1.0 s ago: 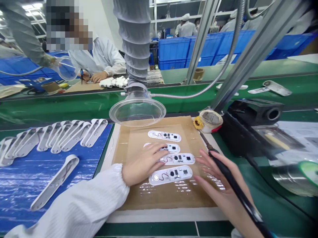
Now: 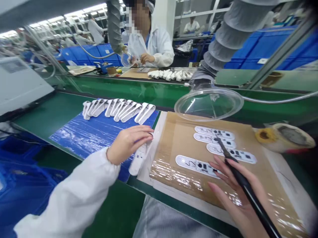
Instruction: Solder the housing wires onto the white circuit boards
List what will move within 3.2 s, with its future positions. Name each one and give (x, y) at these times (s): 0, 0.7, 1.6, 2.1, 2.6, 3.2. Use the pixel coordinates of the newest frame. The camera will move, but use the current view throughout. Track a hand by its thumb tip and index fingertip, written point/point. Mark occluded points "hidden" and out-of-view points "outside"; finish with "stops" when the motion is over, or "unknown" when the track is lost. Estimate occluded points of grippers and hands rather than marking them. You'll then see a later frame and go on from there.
black soldering iron: (238, 174) (246, 191) (247, 194) (254, 198) (261, 189) (235, 176)
white oval circuit board: (200, 167) (212, 164) (212, 164) (212, 164) (212, 164) (197, 168)
white plastic housing with wires: (141, 153) (215, 191) (219, 192) (215, 184) (194, 186) hidden
left hand: (151, 138)/(153, 138) (200, 174)/(198, 174) (208, 185)/(209, 181) (195, 162)/(200, 161) (184, 155)/(189, 155) (204, 156)/(202, 157)
right hand: (211, 186)/(226, 160) (221, 194)/(233, 176) (222, 197)/(235, 178) (223, 199)/(237, 179) (223, 194)/(245, 170) (209, 182)/(221, 158)

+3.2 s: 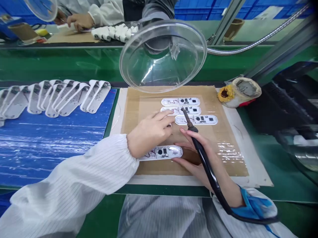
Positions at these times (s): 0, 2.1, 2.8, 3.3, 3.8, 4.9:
black soldering iron: (199, 145) (224, 157) (225, 158) (242, 151) (199, 145) (194, 145)
white oval circuit board: (160, 153) (167, 149) (167, 148) (167, 148) (171, 149) (157, 144)
left hand: (170, 133)/(169, 134) (175, 145)/(175, 146) (176, 145)/(175, 147) (176, 145)/(175, 147) (168, 149)/(175, 152) (172, 149)/(172, 150)
right hand: (176, 158)/(185, 131) (229, 151)/(219, 153) (224, 153)/(216, 154) (256, 150)/(239, 144) (178, 160)/(188, 132) (176, 154)/(185, 132)

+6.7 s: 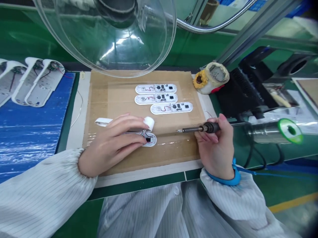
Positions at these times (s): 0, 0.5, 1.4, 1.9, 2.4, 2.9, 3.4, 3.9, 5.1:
black soldering iron: (211, 128) (225, 125) (193, 140) (191, 142) (235, 108) (220, 123) (215, 126) (206, 127) (190, 150)
white oval circuit board: (135, 139) (135, 140) (130, 140) (129, 140) (127, 142) (131, 139) (134, 138) (131, 140) (129, 143)
left hand: (139, 142)/(146, 143) (145, 141)/(151, 140) (147, 136)/(147, 140) (147, 136)/(147, 139) (139, 138)/(143, 131) (136, 137)/(142, 138) (146, 138)/(152, 138) (146, 143)/(150, 144) (148, 142)/(147, 146)
right hand: (220, 114)/(210, 123) (238, 116)/(221, 118) (193, 133)/(187, 136) (192, 133)/(187, 137) (222, 102)/(230, 91) (245, 112)/(217, 117) (229, 112)/(215, 125) (210, 125)/(203, 121) (193, 144)/(184, 145)

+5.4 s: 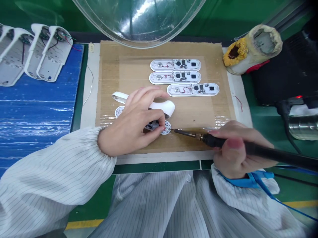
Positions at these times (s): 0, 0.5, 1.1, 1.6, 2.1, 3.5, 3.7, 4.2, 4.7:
black soldering iron: (230, 126) (250, 106) (209, 102) (226, 97) (220, 118) (253, 133) (207, 143) (202, 125) (198, 113)
white oval circuit board: (146, 122) (150, 122) outside hidden hidden hidden hidden hidden hidden
white oval circuit board: (193, 89) (193, 89) (185, 106) (184, 107) (189, 108) (189, 108) (189, 108) (170, 114) (153, 120)
white plastic housing with wires: (148, 104) (151, 107) outside hidden hidden hidden hidden hidden hidden
white plastic housing with wires: (55, 54) (55, 54) (55, 54) (104, 121) (174, 132) (189, 142) (157, 144) (111, 161) (138, 104)
left hand: (162, 124)/(161, 129) (152, 117)/(148, 115) (52, 12)/outside (69, 65)/(74, 59) (151, 114)/(146, 119) (170, 127)/(186, 132) (127, 116)/(128, 119) (111, 124)/(122, 126) (165, 109)/(167, 114)

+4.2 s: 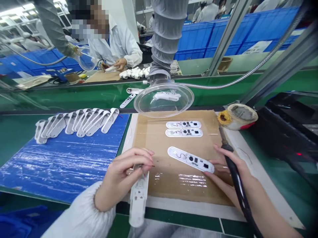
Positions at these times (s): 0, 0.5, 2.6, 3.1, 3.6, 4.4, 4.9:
black soldering iron: (204, 173) (202, 162) (224, 177) (217, 171) (211, 166) (199, 168) (218, 168)
white oval circuit board: (181, 161) (169, 165) (167, 166) (167, 166) (168, 165) (165, 163) (166, 164)
white plastic housing with wires: (140, 195) (158, 151) (164, 149) stops
left hand: (146, 166)/(153, 167) (178, 157)/(179, 161) (177, 161)/(182, 166) (177, 161)/(181, 166) (174, 168)/(181, 170) (181, 170)/(184, 172) (179, 171)/(179, 173)

